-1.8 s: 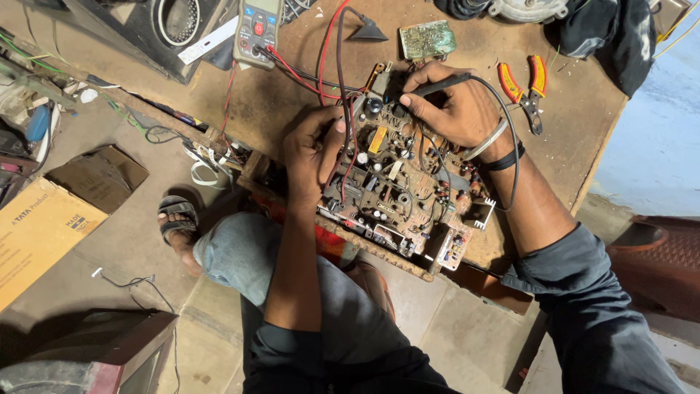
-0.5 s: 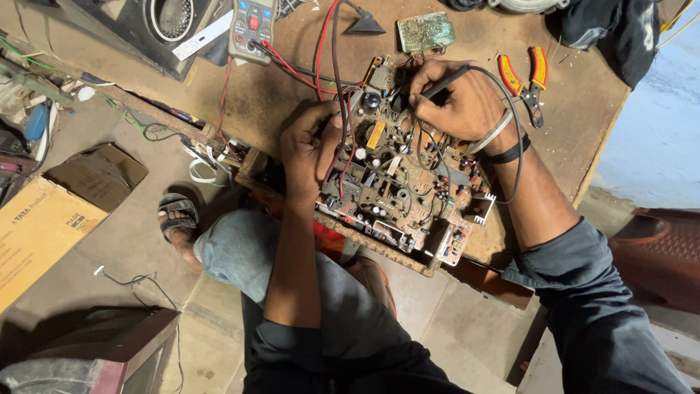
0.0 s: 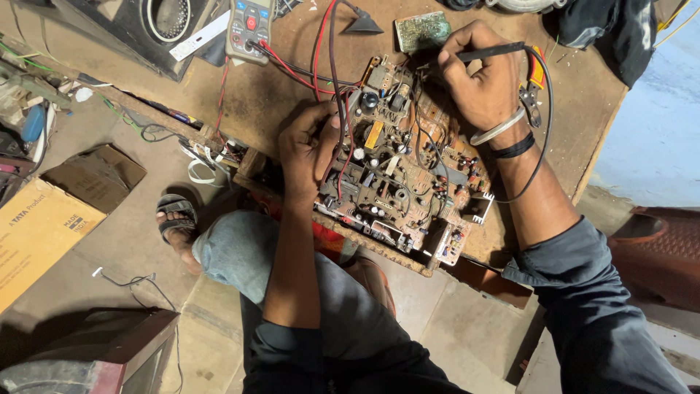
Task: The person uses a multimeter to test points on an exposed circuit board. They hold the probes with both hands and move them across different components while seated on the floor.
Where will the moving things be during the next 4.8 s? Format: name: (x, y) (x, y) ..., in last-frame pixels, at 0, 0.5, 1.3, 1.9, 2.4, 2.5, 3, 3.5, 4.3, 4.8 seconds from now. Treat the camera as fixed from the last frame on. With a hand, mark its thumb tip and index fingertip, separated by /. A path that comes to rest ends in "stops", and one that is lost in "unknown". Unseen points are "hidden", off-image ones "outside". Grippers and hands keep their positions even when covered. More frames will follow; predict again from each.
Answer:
black multimeter probe: (485, 53) (497, 41) (483, 55) (443, 82) (437, 86) (437, 85) (436, 86) (435, 86) (438, 84) (453, 77)
right hand: (450, 55)/(455, 55) (466, 48)/(465, 47) (444, 67)/(448, 68) (415, 105)/(412, 100) (404, 111)/(406, 101) (404, 111)/(406, 101) (408, 111)/(405, 100) (410, 112)/(405, 102) (412, 110)/(410, 101) (421, 77)/(407, 73)

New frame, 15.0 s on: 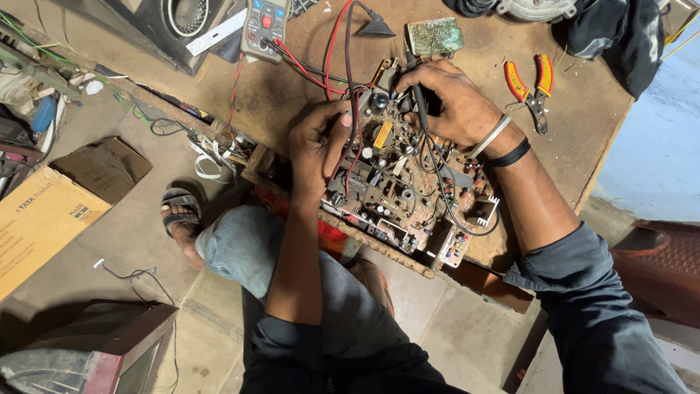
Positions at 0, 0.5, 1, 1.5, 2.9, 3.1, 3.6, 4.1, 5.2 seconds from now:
black multimeter probe: (418, 92) (418, 93) (420, 91) (464, 51) (452, 98) stops
right hand: (409, 123)/(403, 89) (413, 126)/(402, 90) (412, 125)/(403, 89) (475, 62)/(460, 19) (417, 119)/(413, 115) stops

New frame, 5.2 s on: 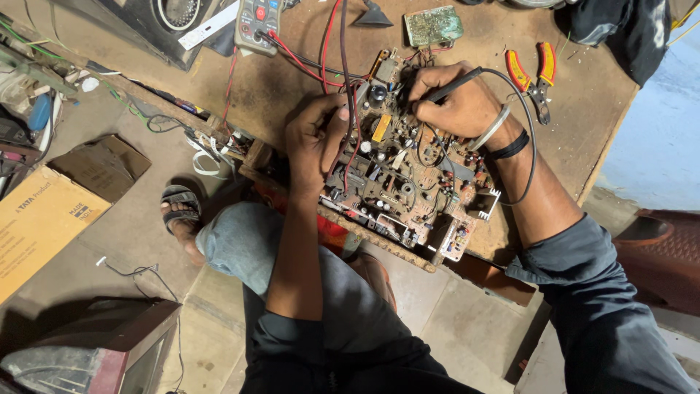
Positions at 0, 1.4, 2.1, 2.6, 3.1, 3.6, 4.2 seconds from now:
black multimeter probe: (454, 84) (452, 82) (447, 80) (437, 56) stops
right hand: (418, 107)/(416, 101) (418, 108)/(416, 100) (416, 107)/(411, 102) (405, 90)/(411, 90) (407, 89)/(414, 92) (407, 90)/(414, 91) (409, 88)/(415, 87)

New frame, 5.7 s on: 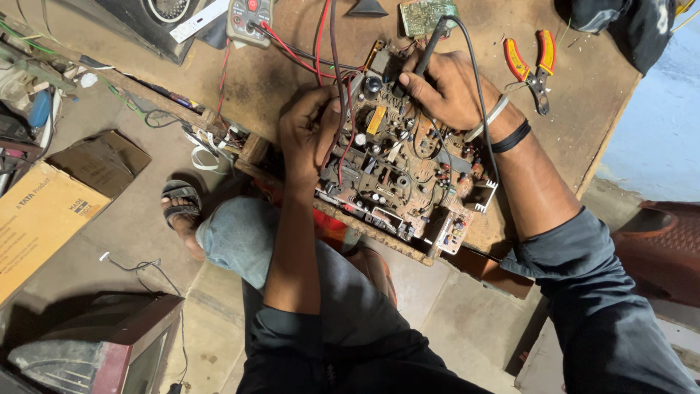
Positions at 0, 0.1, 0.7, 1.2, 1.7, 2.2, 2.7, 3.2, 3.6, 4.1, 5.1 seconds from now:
black multimeter probe: (430, 47) (430, 47) (431, 54) (421, 64) stops
right hand: (403, 80)/(410, 76) (403, 80)/(410, 76) (402, 86)/(409, 85) (395, 95)/(401, 89) stops

